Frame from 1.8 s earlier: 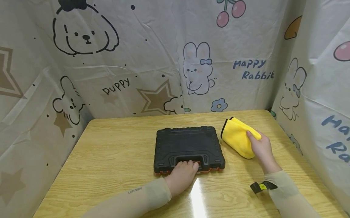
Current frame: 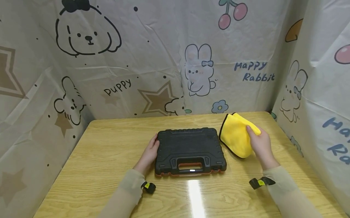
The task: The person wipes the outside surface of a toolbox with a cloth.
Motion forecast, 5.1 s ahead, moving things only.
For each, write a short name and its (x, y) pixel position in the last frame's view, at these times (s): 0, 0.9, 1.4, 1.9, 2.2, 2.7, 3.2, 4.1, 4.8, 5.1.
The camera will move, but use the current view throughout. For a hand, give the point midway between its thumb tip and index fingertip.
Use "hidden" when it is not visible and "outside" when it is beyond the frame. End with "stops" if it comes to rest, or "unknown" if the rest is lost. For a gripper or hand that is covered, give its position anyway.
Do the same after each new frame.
yellow cloth with black trim: (238, 135) (205, 114) (179, 120) (176, 128) (174, 131) (173, 134) (174, 140) (175, 158) (176, 154) (178, 145)
right hand: (241, 125) (203, 106) (177, 115) (160, 131) (159, 137) (159, 140) (160, 148) (161, 168) (163, 164) (164, 155)

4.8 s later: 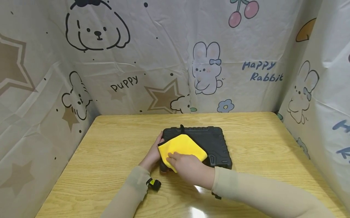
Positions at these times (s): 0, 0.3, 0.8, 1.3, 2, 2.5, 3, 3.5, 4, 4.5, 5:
yellow cloth with black trim: (182, 151) (184, 143) (187, 132) (189, 128) (189, 132) (189, 141) (190, 149) (190, 150) (194, 138) (197, 130) (197, 132)
right hand: (169, 161) (170, 153) (173, 140) (175, 134) (175, 140) (176, 152) (178, 160) (181, 159) (184, 147) (186, 137) (187, 140)

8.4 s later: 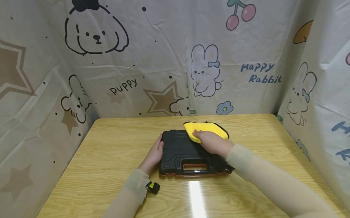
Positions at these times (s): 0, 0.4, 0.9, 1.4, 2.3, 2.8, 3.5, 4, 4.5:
yellow cloth with black trim: (206, 131) (208, 138) (211, 149) (212, 153) (212, 135) (214, 129) (216, 132) (217, 144) (220, 156)
right hand: (193, 136) (195, 146) (200, 158) (203, 162) (200, 141) (202, 133) (204, 136) (206, 152) (211, 166)

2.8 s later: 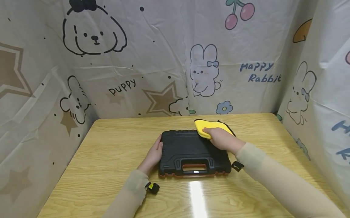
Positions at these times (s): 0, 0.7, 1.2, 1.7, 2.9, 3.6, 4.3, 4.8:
yellow cloth with black trim: (214, 129) (215, 132) (217, 144) (220, 156) (221, 139) (218, 128) (222, 136) (226, 149)
right hand: (202, 133) (203, 136) (206, 152) (210, 166) (210, 145) (209, 133) (212, 141) (216, 157)

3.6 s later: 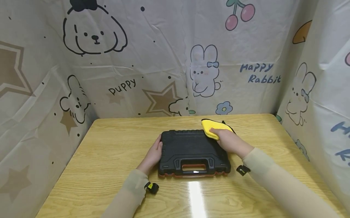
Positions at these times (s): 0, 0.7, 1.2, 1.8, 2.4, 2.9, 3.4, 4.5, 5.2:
yellow cloth with black trim: (218, 129) (221, 136) (225, 150) (228, 158) (224, 150) (240, 148) (243, 145) (264, 126) (243, 143)
right hand: (208, 134) (211, 142) (215, 158) (218, 167) (222, 153) (236, 137) (241, 134) (258, 116) (234, 148)

